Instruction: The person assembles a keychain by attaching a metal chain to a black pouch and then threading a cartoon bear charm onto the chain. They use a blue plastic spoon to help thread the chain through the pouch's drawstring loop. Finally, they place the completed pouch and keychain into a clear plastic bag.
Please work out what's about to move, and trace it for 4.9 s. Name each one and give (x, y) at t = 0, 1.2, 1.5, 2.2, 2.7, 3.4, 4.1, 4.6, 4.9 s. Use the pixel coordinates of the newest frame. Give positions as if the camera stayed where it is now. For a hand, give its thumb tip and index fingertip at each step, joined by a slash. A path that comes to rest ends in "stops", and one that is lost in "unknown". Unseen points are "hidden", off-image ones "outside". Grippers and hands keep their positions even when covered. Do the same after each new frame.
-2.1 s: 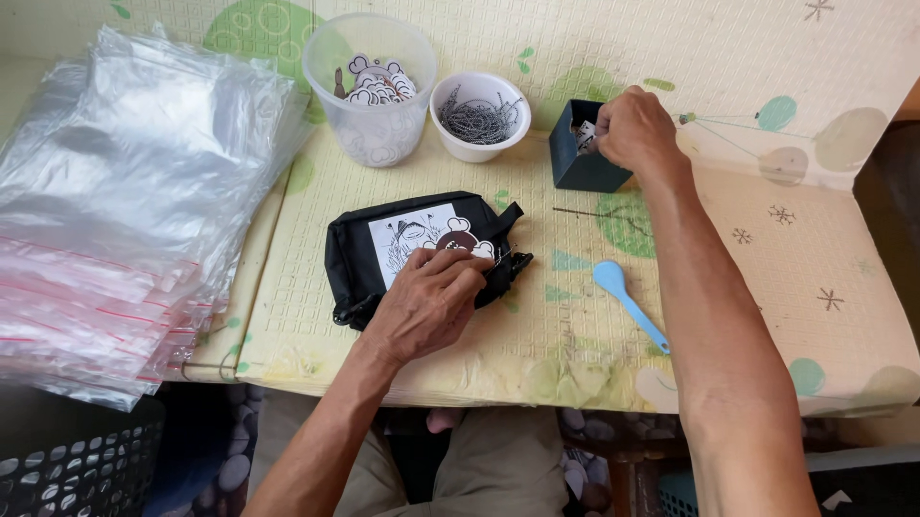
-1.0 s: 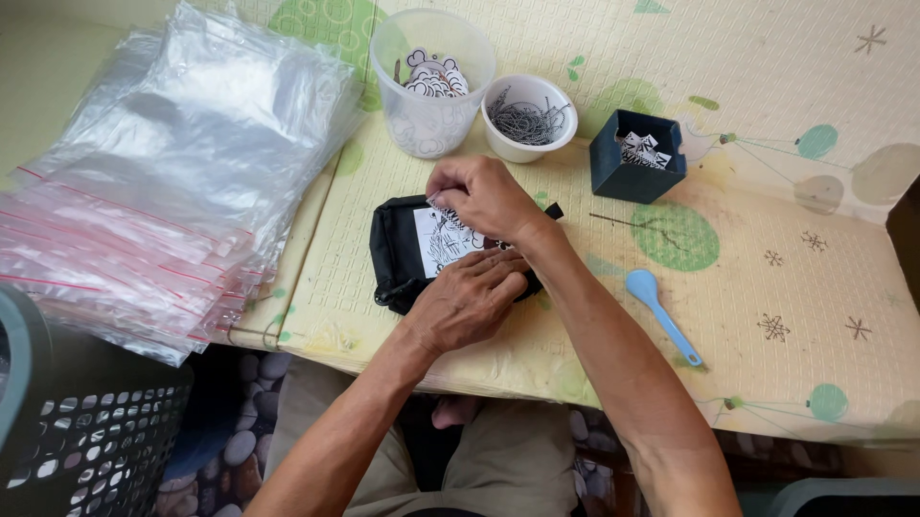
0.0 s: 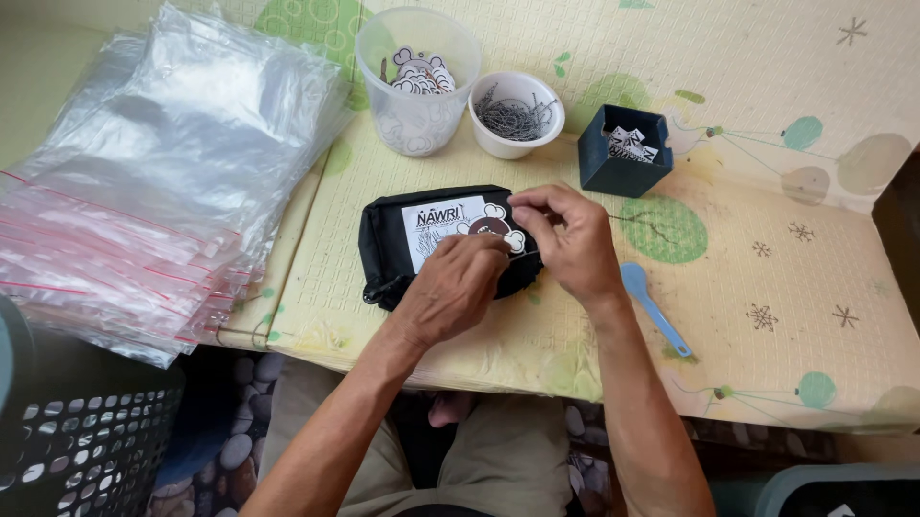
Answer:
cartoon bear charm: (489, 231) (510, 256) (510, 256) (521, 255) (514, 247) (500, 241) stops
short metal ball chain: (523, 254) (544, 248) (537, 255) (540, 258) (537, 264) (553, 258) (552, 257) (583, 245) (574, 257)
left hand: (499, 268)/(500, 267) (539, 239)/(542, 237) (537, 233)/(541, 233) (546, 243)/(535, 224) (525, 244)/(513, 226) (547, 259)/(531, 249) (551, 254)/(540, 248) (551, 263)/(557, 256) (538, 294)/(557, 265)
right hand: (513, 211)/(508, 202) (554, 254)/(538, 254) (535, 264)/(532, 260) (535, 278)/(534, 275) (541, 281)/(538, 278) (547, 282)/(567, 254) (564, 265)/(562, 260) (593, 245)/(586, 242) (583, 260)/(581, 257)

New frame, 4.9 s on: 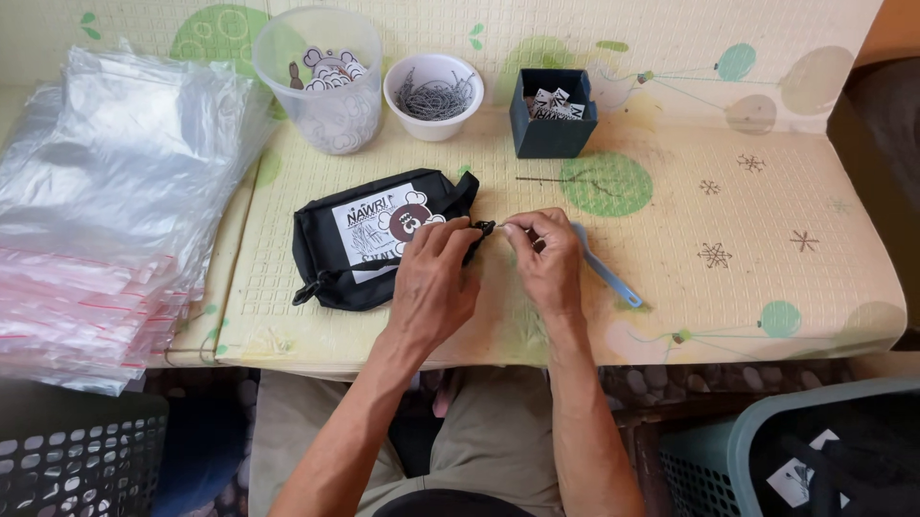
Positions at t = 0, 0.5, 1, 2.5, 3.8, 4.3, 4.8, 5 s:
short metal ball chain: (499, 225) (479, 257) (474, 257) (473, 252) (471, 256) (466, 259) hidden hidden
left hand: (469, 268)/(477, 236) (456, 265)/(456, 258) (459, 263)/(465, 255) (455, 257)/(467, 258) (462, 260)/(463, 266) (460, 259)/(461, 258) (462, 256)/(457, 257) (459, 253)/(454, 255)
right hand: (509, 226)/(506, 224) (485, 255)/(484, 252) (481, 258)/(481, 255) (477, 253)/(477, 253) (470, 257)/(469, 260) (461, 260)/(460, 254) stops

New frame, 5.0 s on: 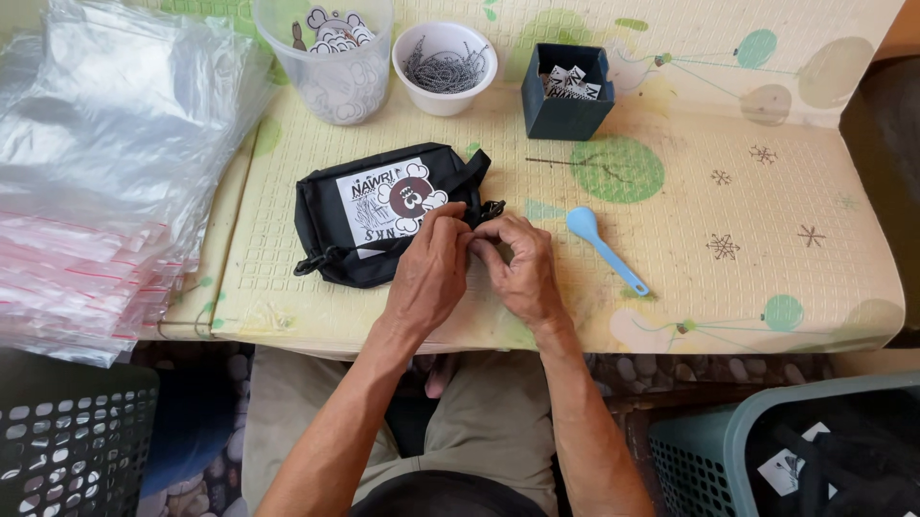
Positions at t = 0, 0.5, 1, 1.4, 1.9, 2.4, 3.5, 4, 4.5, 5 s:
left hand: (469, 233)/(463, 235) (468, 233)/(460, 237) (418, 213)/(421, 190) (465, 230)/(468, 211) (458, 224)/(448, 219) (458, 226)/(448, 223) (455, 227)/(451, 219) (451, 227)/(443, 221) (449, 235)/(460, 220) (451, 245)/(457, 220)
right hand: (469, 239)/(468, 241) (468, 238)/(466, 234) (475, 232)/(472, 236) (473, 232)/(475, 236) (484, 235)/(477, 227) (488, 219)/(477, 224) (473, 250)/(477, 228) stops

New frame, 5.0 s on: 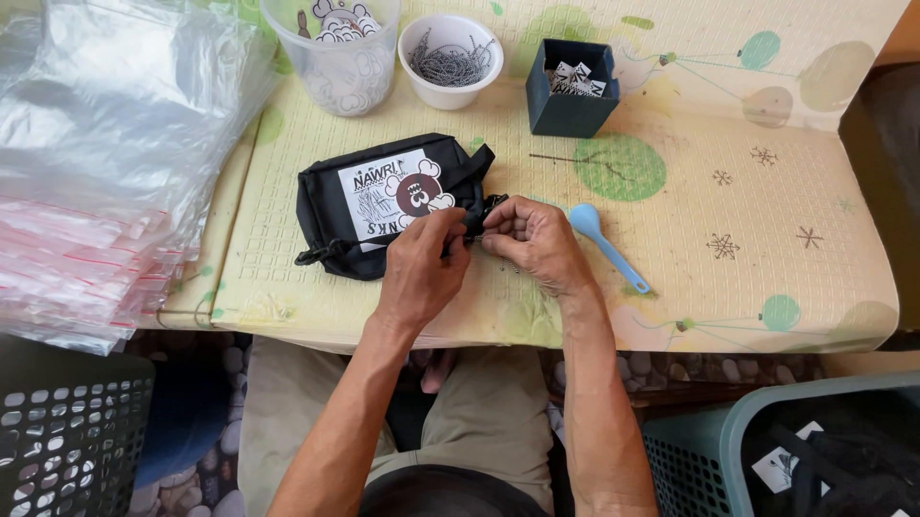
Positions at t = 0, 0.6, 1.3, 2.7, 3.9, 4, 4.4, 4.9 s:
left hand: (454, 239)/(462, 213) (450, 233)/(457, 204) (442, 228)/(449, 196) (454, 229)/(463, 217) (457, 224)/(463, 203) (457, 223)/(462, 204) (420, 206)/(429, 182) (428, 214)/(433, 193)
right hand: (479, 242)/(485, 222) (481, 242)/(485, 222) (478, 243)/(480, 222) (464, 243)/(476, 216) (469, 228)/(468, 230) stops

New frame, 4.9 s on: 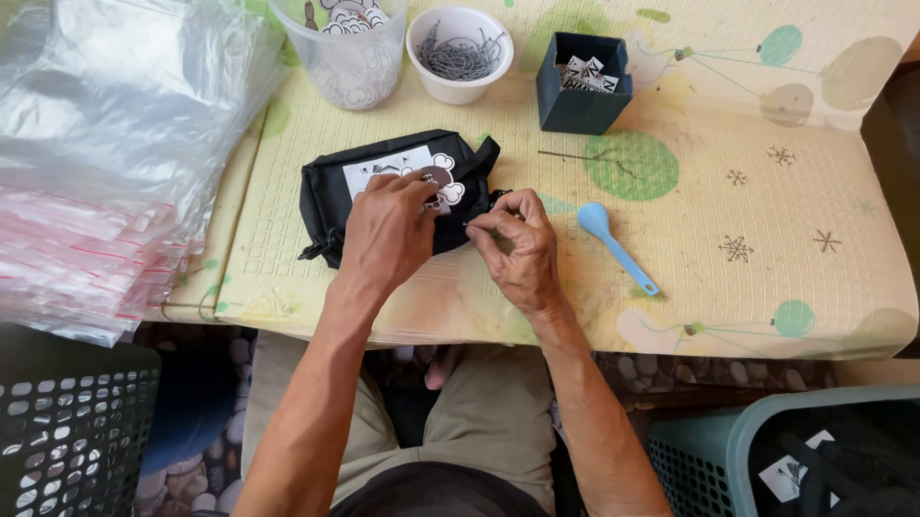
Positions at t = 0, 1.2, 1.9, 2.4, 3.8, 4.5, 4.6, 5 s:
cartoon bear charm: (431, 185) (456, 199) (450, 223) (423, 184) (449, 211) stops
left hand: (432, 211)/(438, 190) (464, 224)/(457, 225) (429, 195)/(448, 196) (402, 155)/(397, 149) (468, 232)/(455, 248) (457, 225)/(462, 232) (459, 223)/(465, 231) (460, 230)/(459, 242)

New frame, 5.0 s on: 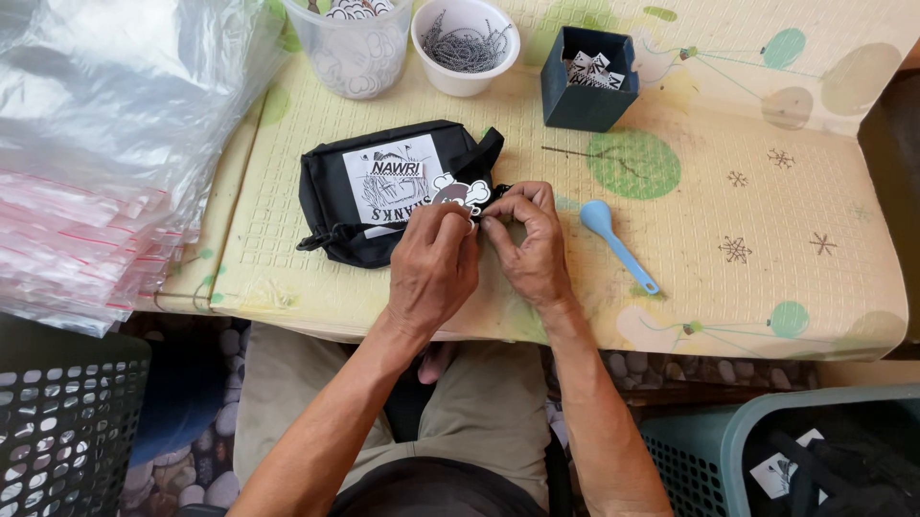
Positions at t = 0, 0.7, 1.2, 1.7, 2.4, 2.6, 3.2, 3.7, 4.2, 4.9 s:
left hand: (466, 224)/(465, 237) (477, 224)/(465, 242) (472, 229)/(468, 241) (471, 229)/(469, 238) (468, 212)/(475, 206) (476, 212)/(472, 216) (474, 210)/(464, 222) (472, 210)/(464, 222) (468, 212)/(461, 220) (475, 215)/(457, 204)

